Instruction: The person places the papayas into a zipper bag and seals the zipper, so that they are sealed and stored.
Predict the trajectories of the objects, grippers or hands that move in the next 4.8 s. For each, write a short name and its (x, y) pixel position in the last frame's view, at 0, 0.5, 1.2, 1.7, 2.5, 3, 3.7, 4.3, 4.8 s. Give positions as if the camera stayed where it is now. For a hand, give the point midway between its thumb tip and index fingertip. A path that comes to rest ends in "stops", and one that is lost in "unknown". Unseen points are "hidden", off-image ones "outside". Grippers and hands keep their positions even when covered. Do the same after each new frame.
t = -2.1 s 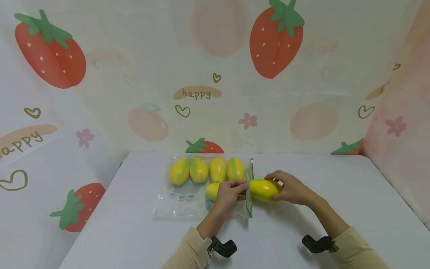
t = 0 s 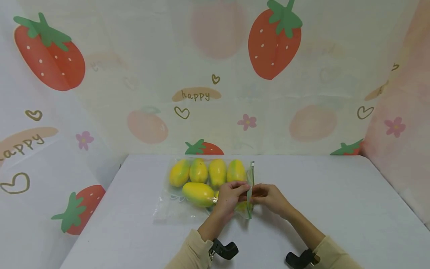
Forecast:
yellow-green papaya: (236, 199) (221, 196) stops
yellow-green papaya: (199, 194) (190, 194) (189, 190) stops
left hand: (245, 180) (244, 181) (245, 182) (245, 182) (246, 183) (246, 182) (247, 185) (249, 198) (252, 207)
right hand: (244, 192) (243, 192) (254, 185) (258, 179) (258, 164) (252, 163) (246, 165) (247, 162) (248, 161)

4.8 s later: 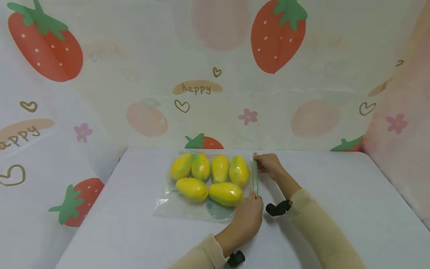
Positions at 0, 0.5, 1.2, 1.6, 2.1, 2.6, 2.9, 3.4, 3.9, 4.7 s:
left hand: (252, 202) (255, 176) (241, 144) (241, 142) (245, 142) (247, 148) (249, 150) (249, 151) (248, 152) (244, 147)
right hand: (248, 157) (249, 157) (249, 156) (249, 156) (250, 155) (250, 154) (250, 155) (250, 155) (250, 155) (248, 172)

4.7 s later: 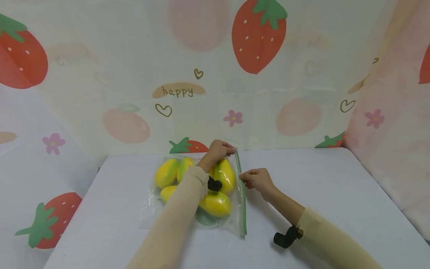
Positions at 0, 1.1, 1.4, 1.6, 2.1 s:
right hand: (236, 174) (245, 221) (249, 222) (249, 224) unknown

